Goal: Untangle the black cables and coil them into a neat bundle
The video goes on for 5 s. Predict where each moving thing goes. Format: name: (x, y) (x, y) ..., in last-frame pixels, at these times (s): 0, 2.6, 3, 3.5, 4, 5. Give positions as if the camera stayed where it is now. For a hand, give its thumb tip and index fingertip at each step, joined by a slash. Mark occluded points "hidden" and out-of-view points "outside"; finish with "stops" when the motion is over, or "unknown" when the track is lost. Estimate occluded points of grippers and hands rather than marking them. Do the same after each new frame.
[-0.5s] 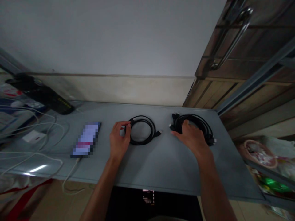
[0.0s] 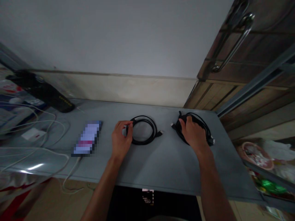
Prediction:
black HDMI cable: (194, 126) (154, 162) (146, 162) (150, 155) (161, 166) (130, 173)
left hand: (131, 124)/(133, 124) (144, 209)/(143, 194) (144, 174)/(143, 155) (131, 163)/(129, 147) (29, 170)/(47, 153) (114, 161)/(125, 149)
right hand: (181, 121)/(186, 122) (155, 168)/(147, 155) (146, 173)/(138, 154) (173, 155)/(160, 146) (273, 157)/(246, 147) (147, 187)/(134, 181)

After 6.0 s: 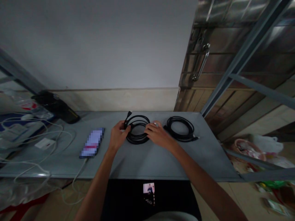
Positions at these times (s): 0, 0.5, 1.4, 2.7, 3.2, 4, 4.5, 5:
black HDMI cable: (180, 128) (180, 128) (179, 128) (186, 124) (183, 121) (142, 91) (126, 115) (132, 108)
left hand: (132, 126)/(129, 124) (128, 127)/(128, 123) (124, 127)/(126, 125) (125, 127)/(127, 125) (125, 127)/(127, 126) (137, 139)/(125, 124) (125, 131)/(129, 127) (129, 107)/(131, 105)
right hand: (147, 135)/(145, 135) (150, 136)/(145, 132) (174, 139)/(177, 137) (179, 131)/(185, 132) (180, 122)/(183, 124) (141, 78)/(145, 87) (127, 116)/(132, 121) (139, 115)/(138, 119)

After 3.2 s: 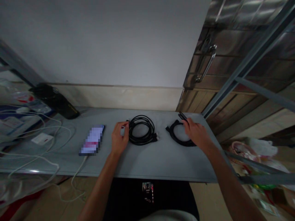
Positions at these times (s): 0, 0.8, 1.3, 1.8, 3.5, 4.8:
black HDMI cable: (187, 122) (150, 89) (131, 114) (137, 107) (160, 101) (139, 117)
left hand: (128, 125)/(129, 124) (140, 138)/(128, 122) (128, 129)/(132, 125) (133, 105)/(135, 103) (122, 108)/(126, 107) (133, 112)/(135, 108)
right hand: (183, 122)/(185, 124) (150, 76)/(154, 85) (131, 114)/(137, 119) (143, 114)/(143, 118) (229, 53)/(206, 61) (133, 130)/(131, 123)

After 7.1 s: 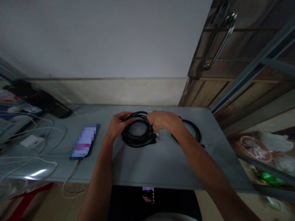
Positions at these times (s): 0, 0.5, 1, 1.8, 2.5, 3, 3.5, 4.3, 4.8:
black HDMI cable: (188, 133) (188, 133) (188, 133) (188, 133) (185, 135) (185, 140) (189, 154) (175, 171) (173, 172)
left hand: (137, 119)/(133, 114) (137, 120)/(134, 114) (135, 117)/(135, 114) (146, 145)/(145, 138) (139, 143)/(139, 138) (135, 144)/(136, 144) (164, 175)/(167, 162) (121, 176)/(131, 162) unknown
right hand: (156, 132)/(152, 129) (150, 131)/(147, 124) (148, 123)/(144, 122) unknown

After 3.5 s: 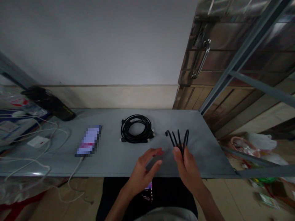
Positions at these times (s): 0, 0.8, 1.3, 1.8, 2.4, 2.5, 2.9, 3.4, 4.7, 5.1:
black HDMI cable: (179, 142) (168, 152) (166, 153) (164, 154) (146, 160) (143, 162) (146, 151) (137, 125) (142, 130) (141, 130)
left hand: (160, 161)/(162, 151) (126, 160)/(133, 151) unknown
right hand: (174, 151)/(171, 148) (225, 152)/(223, 161) unknown

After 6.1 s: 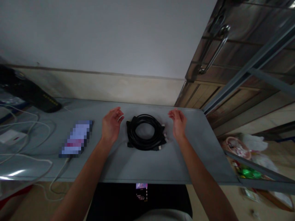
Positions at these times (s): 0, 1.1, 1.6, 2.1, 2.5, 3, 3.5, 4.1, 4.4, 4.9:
right hand: (175, 108)/(172, 113) (180, 108)/(177, 117) (182, 108)/(178, 117) (181, 108)/(178, 117) (181, 108)/(178, 117) (181, 108)/(178, 117) (180, 109)/(177, 117) (180, 108)/(178, 117) (181, 108)/(178, 117) (152, 127)/(158, 129)

